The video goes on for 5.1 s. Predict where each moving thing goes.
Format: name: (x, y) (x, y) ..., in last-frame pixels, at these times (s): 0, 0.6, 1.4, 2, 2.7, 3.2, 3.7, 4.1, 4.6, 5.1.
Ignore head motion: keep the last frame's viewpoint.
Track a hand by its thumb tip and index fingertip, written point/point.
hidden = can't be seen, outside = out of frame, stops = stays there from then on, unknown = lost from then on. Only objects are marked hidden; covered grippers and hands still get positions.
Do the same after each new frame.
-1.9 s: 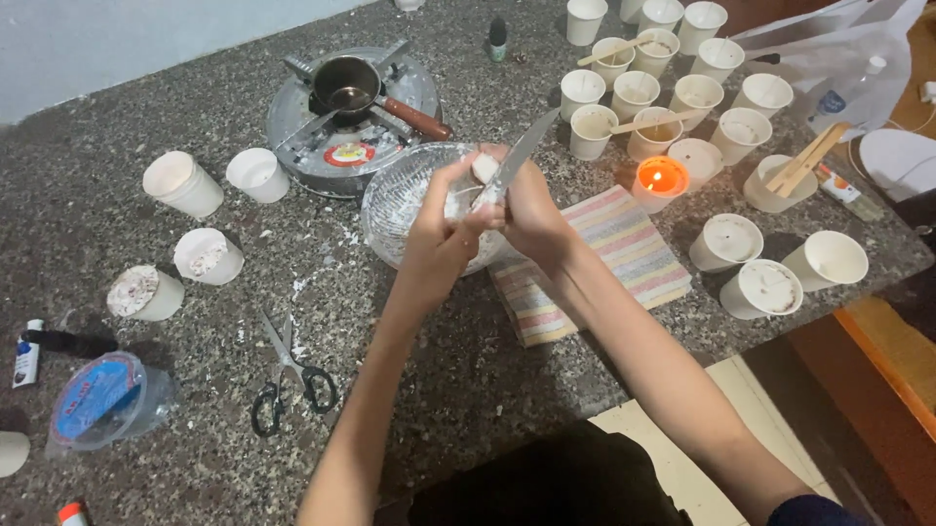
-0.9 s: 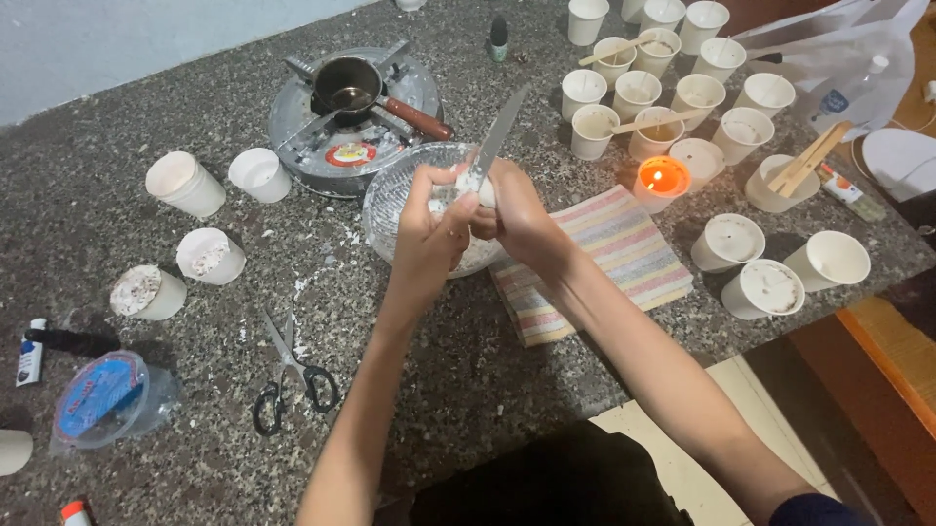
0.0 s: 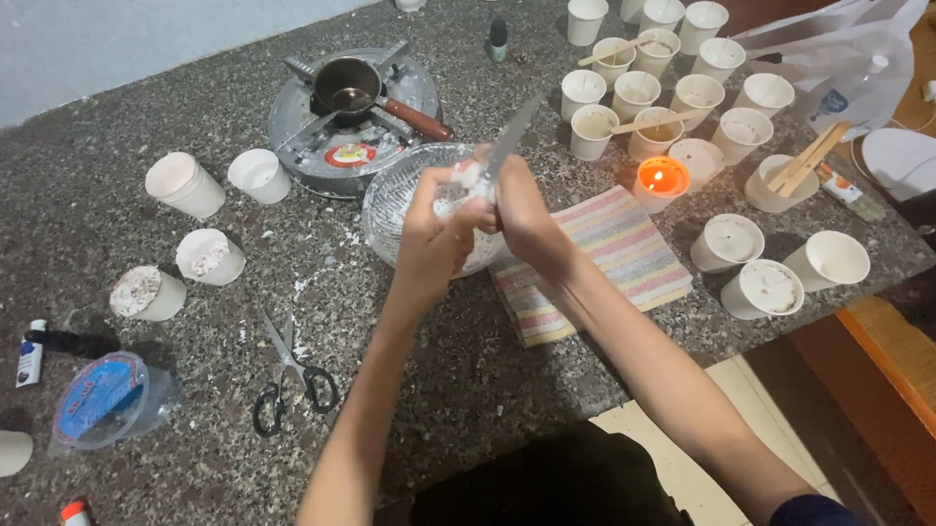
yellow-handled knife: (484, 187) (493, 197) (428, 210) (444, 213) (451, 248) stops
white wax chunk: (472, 175) (482, 173) (469, 183) (477, 211) (485, 285) stops
striped cloth: (592, 264) (592, 264) (592, 264) (592, 264) (592, 264) (592, 264) (592, 264) (578, 260) (580, 301) (577, 324)
left hand: (483, 202)/(475, 183) (492, 207)/(475, 160) (447, 202)/(449, 209) (460, 209)/(443, 194) (410, 187)/(422, 172) (446, 186)/(435, 188) (489, 192)/(454, 213) (580, 258)/(579, 199) (564, 313)/(558, 263) (542, 387)/(531, 333)
right hand: (471, 151)/(470, 179) (489, 137)/(483, 166) (456, 151)/(478, 174) (456, 218)/(456, 190) (468, 181)/(477, 179) (482, 191)/(498, 202) (511, 209)/(507, 175) (588, 259)/(578, 215) (586, 284)/(574, 252) (573, 303)/(565, 253)

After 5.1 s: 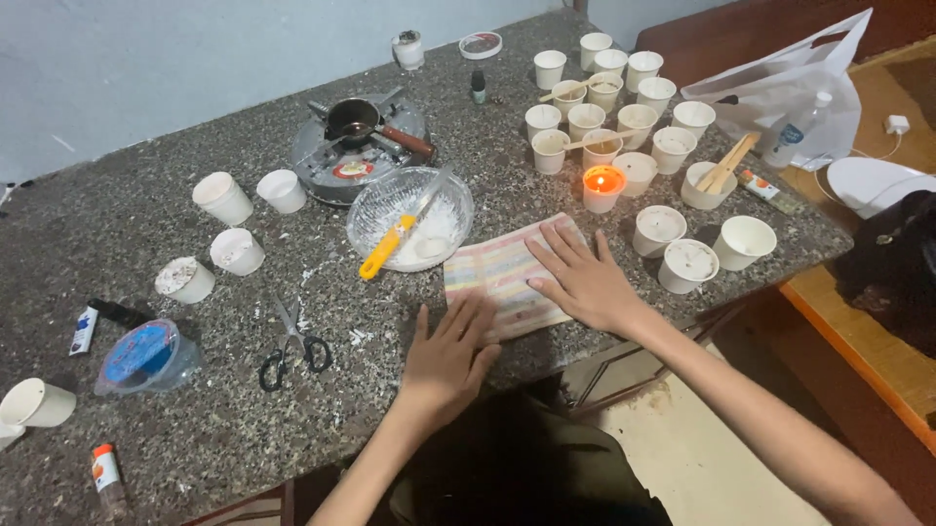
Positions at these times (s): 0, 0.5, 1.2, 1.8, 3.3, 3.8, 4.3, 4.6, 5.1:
left hand: (498, 344)/(494, 306) (487, 360)/(495, 324) (465, 282)/(475, 283) (527, 324)/(508, 275) (570, 290)/(546, 236) (571, 290)/(547, 243) (567, 296)/(541, 243) stops
right hand: (530, 281)/(527, 245) (566, 309)/(561, 284) (613, 267)/(577, 272) (549, 320)/(538, 265) unknown

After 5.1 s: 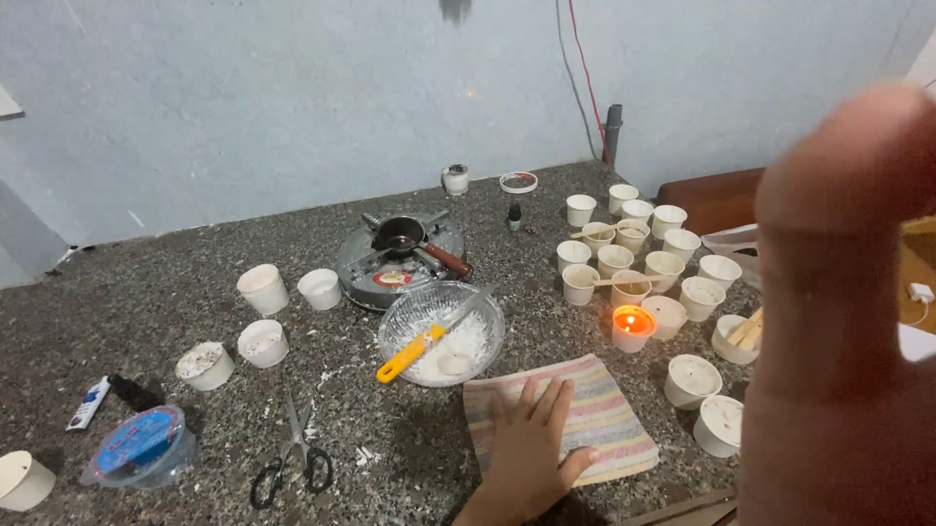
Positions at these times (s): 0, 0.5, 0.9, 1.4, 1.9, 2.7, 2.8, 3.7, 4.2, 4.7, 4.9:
yellow-handled knife: (436, 332) (436, 332) (436, 332) (436, 332) (436, 332) (398, 323) (394, 327) (403, 331) (427, 341) stops
white wax chunk: (455, 364) (455, 364) (455, 364) (455, 364) (447, 355) (436, 340) (434, 324) (450, 337) (456, 346) (462, 357) (462, 357)
striped cloth: (559, 424) (559, 424) (559, 424) (559, 424) (559, 424) (559, 424) (559, 424) (559, 424) (559, 424) (548, 436) (543, 436)
left hand: (595, 451)/(569, 384) (598, 452)/(572, 386) (592, 462)/(566, 392) (593, 461)/(566, 395) (499, 383)/(502, 374) (415, 324)/(407, 297) (414, 317)/(408, 295) (417, 338)/(407, 307) (452, 327)/(444, 316) (545, 446)/(543, 393) (503, 435)/(499, 403)
right hand: (872, 362)/(877, 362) (886, 350)/(878, 354) outside/(934, 430) (872, 424)/(815, 456) (495, 369)/(497, 346) (429, 359)/(451, 346) (429, 339)/(439, 327) (433, 348)/(462, 332) (521, 355)/(518, 350) (562, 408)/(556, 375) (580, 397)/(579, 356)

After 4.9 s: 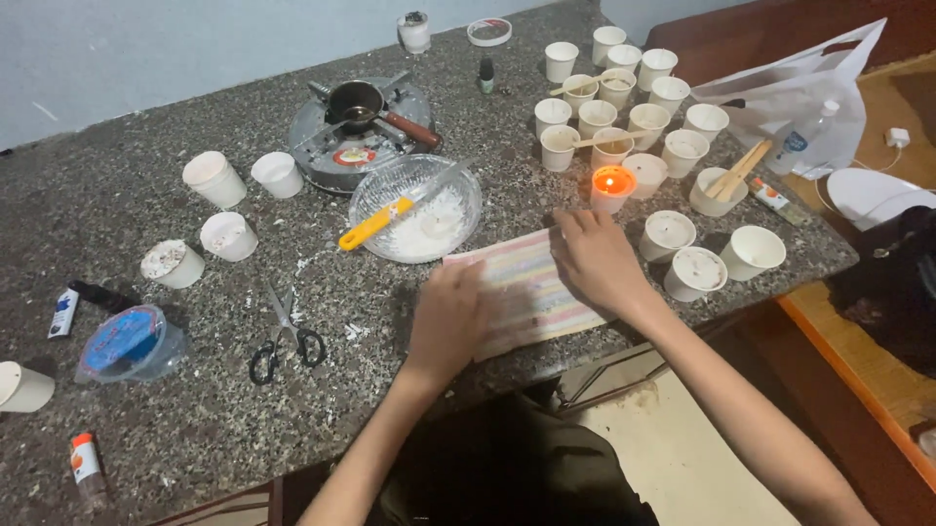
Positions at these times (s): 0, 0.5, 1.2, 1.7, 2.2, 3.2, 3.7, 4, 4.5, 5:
striped cloth: (524, 292) (542, 312) (799, 459) (651, 371) (570, 294) (559, 229) (527, 260) (515, 274) (517, 289) (509, 264)
left hand: (485, 294)/(480, 266) (516, 326)/(498, 330) (699, 370)/(724, 318) (611, 286)/(611, 221) (543, 219)/(559, 240) (470, 205)/(489, 174) (578, 304)/(562, 203) (515, 213)/(510, 180) (475, 219)/(510, 219) (435, 202)/(505, 195)
right hand: (559, 254)/(558, 215) (582, 285)/(584, 266) (858, 478)/(815, 442) (640, 321)/(629, 316) (568, 227)/(562, 205) (674, 214)/(670, 193) (543, 234)/(542, 225) (550, 247)/(565, 206) (568, 162)/(505, 170) (569, 227)/(484, 270)

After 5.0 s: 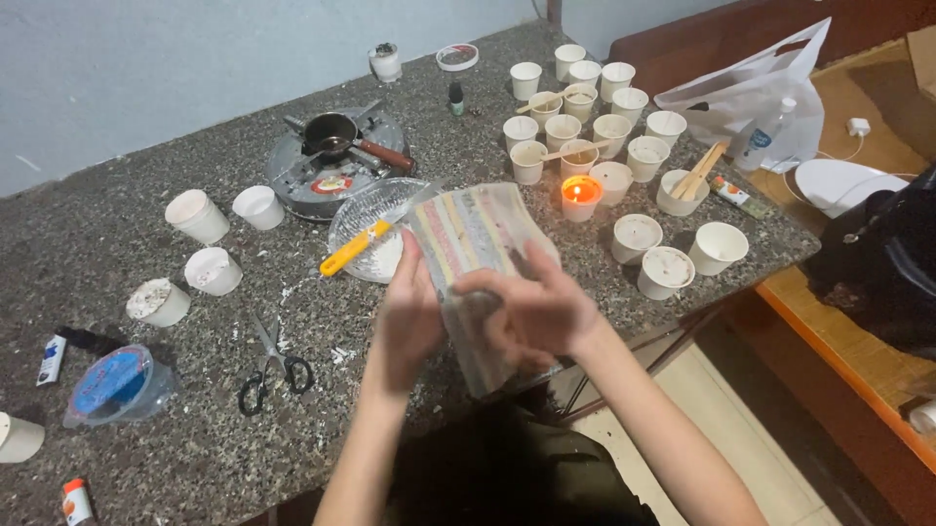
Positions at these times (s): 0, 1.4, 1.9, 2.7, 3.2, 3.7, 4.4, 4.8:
striped cloth: (484, 278) (501, 269) (503, 257) (511, 264) (461, 191) (549, 280) (516, 247) (510, 256)
left hand: (408, 223)/(477, 211) (425, 232)/(475, 226) (526, 280)/(518, 265) (513, 239)/(504, 226) (447, 177)/(428, 167) (582, 319)/(536, 243) (558, 282)/(500, 223) (556, 261)/(500, 232)
right hand: (539, 238)/(460, 285) (525, 251)/(528, 270) (530, 293)/(510, 209) (510, 258)/(514, 203) (571, 333)/(527, 243) (637, 221)/(544, 211) (626, 176)/(541, 166) (558, 217)/(518, 199)

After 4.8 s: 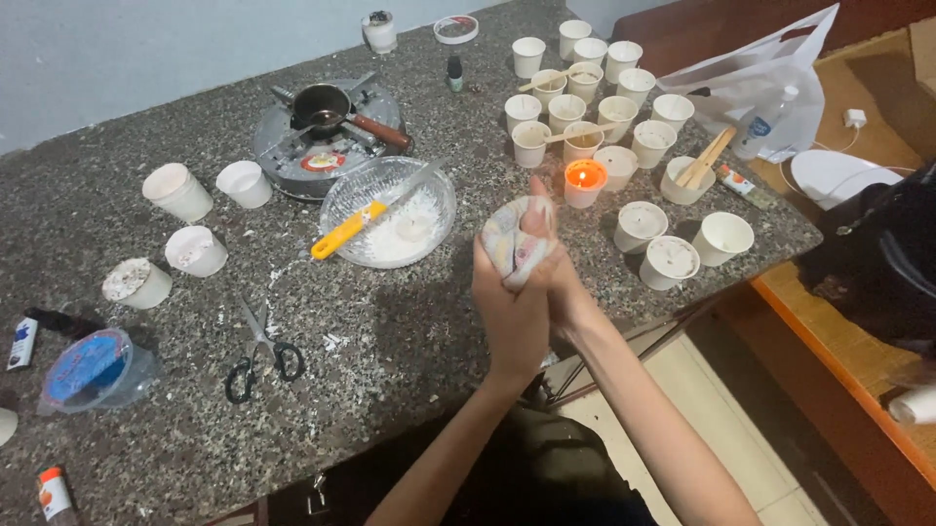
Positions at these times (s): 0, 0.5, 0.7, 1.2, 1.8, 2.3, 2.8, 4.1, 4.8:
striped cloth: (516, 243) (475, 215) (539, 269) (493, 266) (503, 281) (500, 283) (507, 278) (544, 267) (524, 291)
left hand: (565, 248)/(505, 217) (502, 225)/(474, 192) (566, 308)/(566, 260) (492, 267)/(489, 236) (449, 229)/(482, 208) (482, 238)/(534, 270) (523, 280)/(513, 310) (536, 266)/(517, 272) (515, 278)/(505, 281)
right hand: (567, 202)/(523, 182) (644, 218)/(551, 194) (657, 192)/(556, 195) (623, 253)/(595, 195) (519, 284)/(535, 243) (522, 310)/(507, 303) (514, 298)/(501, 255) (533, 274)/(539, 248) (516, 295)/(516, 263)

